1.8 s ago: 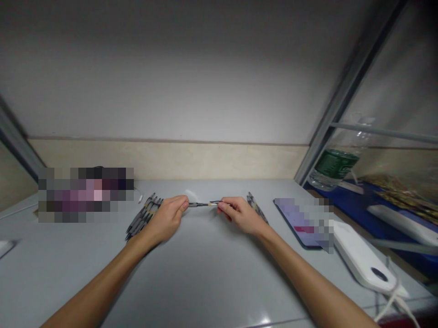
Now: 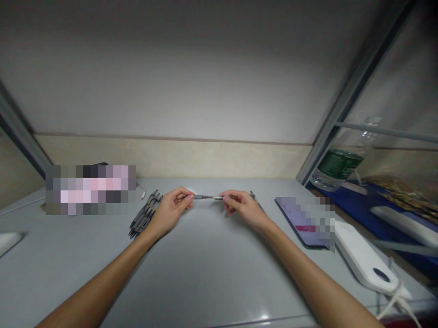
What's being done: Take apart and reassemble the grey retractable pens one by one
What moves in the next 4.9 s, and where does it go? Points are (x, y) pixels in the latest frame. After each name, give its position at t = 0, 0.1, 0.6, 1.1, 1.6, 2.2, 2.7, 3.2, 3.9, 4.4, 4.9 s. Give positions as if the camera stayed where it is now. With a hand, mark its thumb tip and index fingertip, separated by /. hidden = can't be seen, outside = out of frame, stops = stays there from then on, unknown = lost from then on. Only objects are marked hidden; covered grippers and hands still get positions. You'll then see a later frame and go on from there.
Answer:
right hand: (223, 198)/(221, 203) (222, 201)/(219, 196) (224, 196)/(222, 196) (224, 197)/(222, 196) (229, 194)/(229, 189) (232, 190)/(232, 186) (230, 192)/(230, 188) (225, 193)/(226, 208) (223, 199)/(223, 197) (223, 201)/(221, 200) (224, 199)/(221, 201)

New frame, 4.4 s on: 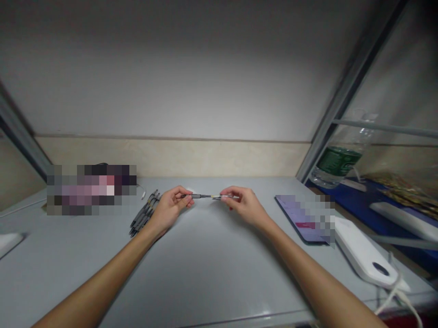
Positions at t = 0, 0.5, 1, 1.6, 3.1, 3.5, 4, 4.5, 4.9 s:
grey retractable pen: (210, 197) (209, 199) (212, 201) (239, 197) (237, 184) (238, 181) (263, 196) hidden hidden
grey retractable pen: hidden hidden hidden hidden (178, 207) (178, 208) (181, 210) (208, 208) (208, 201)
left hand: (194, 197)/(192, 196) (196, 200)/(193, 198) (195, 203)/(197, 205) (193, 204)/(192, 204) (180, 209)/(179, 208) (180, 209)/(176, 210) (185, 209)/(180, 213) (206, 208)/(208, 212) (200, 205)/(203, 204)
right hand: (222, 199)/(220, 197) (223, 196)/(221, 199) (225, 200)/(223, 208) (255, 167)/(251, 181) (250, 156)/(251, 170) (250, 153)/(245, 165) (260, 192)/(261, 192) (214, 207)/(213, 203) (214, 200)/(214, 206)

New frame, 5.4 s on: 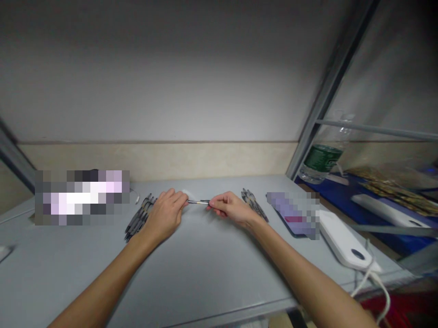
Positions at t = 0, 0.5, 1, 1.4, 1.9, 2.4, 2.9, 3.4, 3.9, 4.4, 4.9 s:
grey retractable pen: (196, 202) (202, 198) (200, 201) (200, 200) (200, 200) (203, 198) (202, 195) (199, 193) (200, 186) (201, 194) (202, 196)
left hand: (187, 202)/(186, 207) (187, 201)/(187, 210) (186, 204)/(186, 211) (184, 203)/(186, 210) (184, 203)/(186, 210) (190, 205)/(191, 199) (186, 199)/(187, 195) (178, 191)/(175, 206) (174, 190)/(175, 194) (183, 196)/(184, 199) (185, 198)/(184, 197)
right hand: (209, 203)/(209, 212) (210, 199)/(207, 195) (207, 204)/(209, 200) (210, 200)/(212, 203) (209, 200)/(209, 201) (213, 197)/(212, 193) (215, 196)/(215, 192) (216, 195)/(217, 190) (226, 187)/(227, 182) (216, 196)/(216, 192) (216, 195)/(215, 195)

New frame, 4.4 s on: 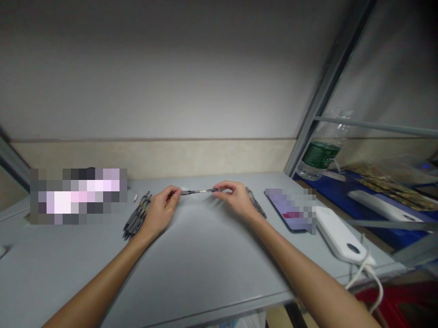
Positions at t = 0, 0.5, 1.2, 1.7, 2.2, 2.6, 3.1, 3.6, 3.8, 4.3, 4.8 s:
grey retractable pen: (200, 191) (200, 194) (201, 194) (197, 190) (197, 195) (202, 193) (202, 194) (223, 188) (220, 188) (223, 187) (228, 181)
left hand: (181, 193)/(182, 197) (183, 195)/(183, 195) (184, 195)/(183, 195) (182, 193)/(180, 192) (180, 194)/(180, 195) (186, 195)/(187, 199) (186, 201)/(186, 204) (188, 203)/(187, 200) (176, 204)/(173, 201) (170, 206)/(169, 204) (171, 209)/(176, 205)
right hand: (215, 193)/(214, 189) (215, 192)/(214, 192) (216, 186)/(215, 206) (212, 195)/(210, 194) (211, 195)/(217, 205) (215, 186)/(217, 199) (216, 185)/(217, 198) (234, 163)/(230, 175) (232, 162)/(232, 174) (231, 159)/(230, 172) (242, 154)/(234, 166)

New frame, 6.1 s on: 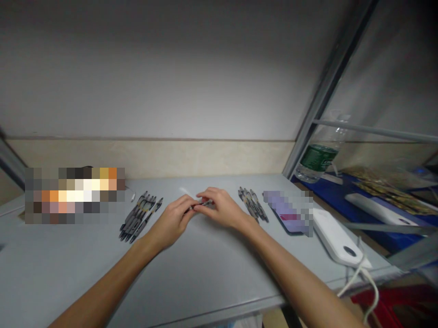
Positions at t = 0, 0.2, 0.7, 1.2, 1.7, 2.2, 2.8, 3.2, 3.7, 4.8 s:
grey retractable pen: (199, 205) (194, 203) (197, 196) (200, 201) stops
left hand: (195, 209)/(201, 207) (193, 208)/(199, 202) (182, 198)/(186, 197) (184, 201)/(182, 210) (183, 198)/(179, 210) (183, 198)/(179, 210) (184, 199)/(181, 210) (183, 199)/(180, 210) (181, 197)/(178, 209) (186, 202)/(186, 202)
right hand: (200, 204)/(197, 198) (201, 201)/(195, 200) (209, 193)/(207, 203) (209, 201)/(208, 207) (208, 201)/(207, 204) (208, 199)/(207, 196) (209, 199)/(210, 201) (209, 201)/(209, 196) (214, 198)/(213, 196) (213, 191)/(213, 206)

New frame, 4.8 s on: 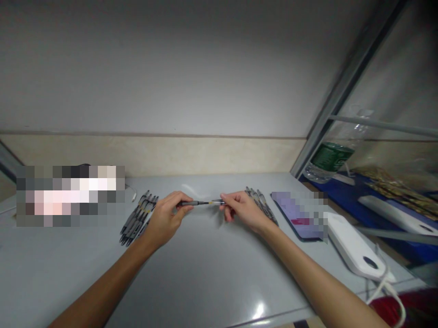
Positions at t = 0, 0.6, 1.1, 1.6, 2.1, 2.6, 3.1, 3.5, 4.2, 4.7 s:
grey retractable pen: (205, 203) (204, 201) (205, 201) (207, 205) (207, 203) (209, 202) (216, 204) (215, 206) (236, 203) (240, 194)
left hand: (192, 205)/(191, 204) (191, 205)/(190, 203) (190, 203)/(189, 202) (191, 207)/(192, 208) (192, 205)/(190, 215) (190, 205)/(192, 210) (203, 211)/(201, 223) (207, 211)/(204, 225) (186, 205)/(183, 205) (173, 208)/(174, 207)
right hand: (221, 195)/(221, 210) (220, 199)/(218, 200) (220, 200)/(218, 201) (219, 198)/(225, 215) (219, 201)/(219, 208) (222, 193)/(224, 210) (226, 193)/(226, 205) (224, 193)/(229, 209) (251, 166)/(254, 186) (259, 165)/(257, 182)

